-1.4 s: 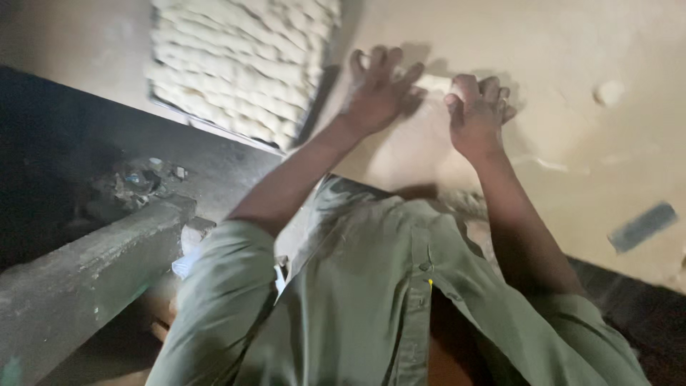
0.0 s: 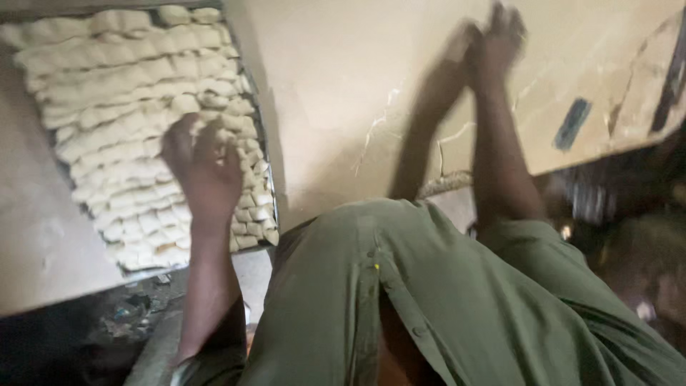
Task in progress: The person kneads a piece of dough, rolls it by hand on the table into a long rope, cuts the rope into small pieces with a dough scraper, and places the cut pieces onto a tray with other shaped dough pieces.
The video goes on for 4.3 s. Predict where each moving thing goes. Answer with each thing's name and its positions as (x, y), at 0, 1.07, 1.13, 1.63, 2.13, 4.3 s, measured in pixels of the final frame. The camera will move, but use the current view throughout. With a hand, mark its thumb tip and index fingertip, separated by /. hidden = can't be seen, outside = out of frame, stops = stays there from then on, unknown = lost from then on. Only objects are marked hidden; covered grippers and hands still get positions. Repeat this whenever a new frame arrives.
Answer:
small dough lump: hidden (151, 222) (130, 240) hidden hidden hidden
left hand: (231, 146)/(221, 124) (235, 315)/(212, 305) (211, 333)/(189, 324) (95, 316)/(79, 304) outside outside
right hand: (465, 13)/outside (174, 182)/(163, 174) (150, 195)/(140, 190) outside unknown

